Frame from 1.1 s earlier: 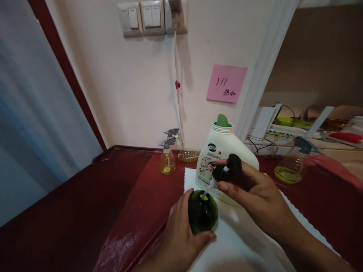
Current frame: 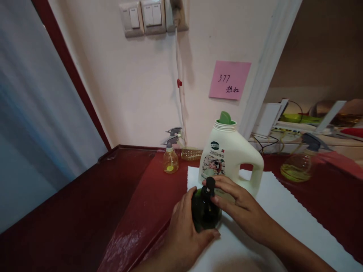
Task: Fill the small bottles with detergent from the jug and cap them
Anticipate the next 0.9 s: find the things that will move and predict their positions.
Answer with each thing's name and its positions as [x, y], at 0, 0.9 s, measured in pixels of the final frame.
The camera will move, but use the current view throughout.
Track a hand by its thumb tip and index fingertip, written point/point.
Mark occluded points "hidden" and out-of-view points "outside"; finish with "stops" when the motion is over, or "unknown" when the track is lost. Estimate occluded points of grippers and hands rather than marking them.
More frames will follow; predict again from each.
right hand: [210, 194]/[204, 188] [204, 198]/[207, 190]

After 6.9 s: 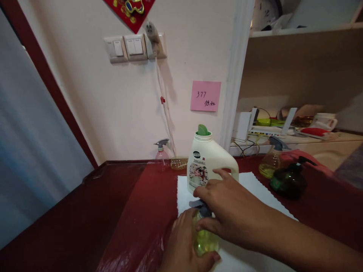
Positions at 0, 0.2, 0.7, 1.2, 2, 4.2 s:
gray trigger spray head: [202, 208] [203, 208] [205, 212] [204, 206] [214, 204] hidden
left hand: [215, 259]/[202, 218] [216, 257]/[203, 221] [219, 261]/[204, 216] [222, 265]/[203, 212] [220, 264]/[202, 212] [208, 250]/[197, 209]
right hand: [200, 224]/[202, 207] [200, 222]/[204, 211] [209, 219]/[201, 214] [215, 215]/[209, 182] [218, 210]/[227, 191] unknown

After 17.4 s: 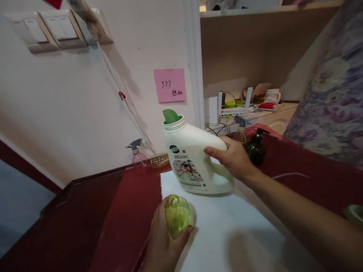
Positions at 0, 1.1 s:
white detergent jug: [196, 159] [185, 160]
right hand: [203, 148]/[211, 149] [263, 179]/[262, 178]

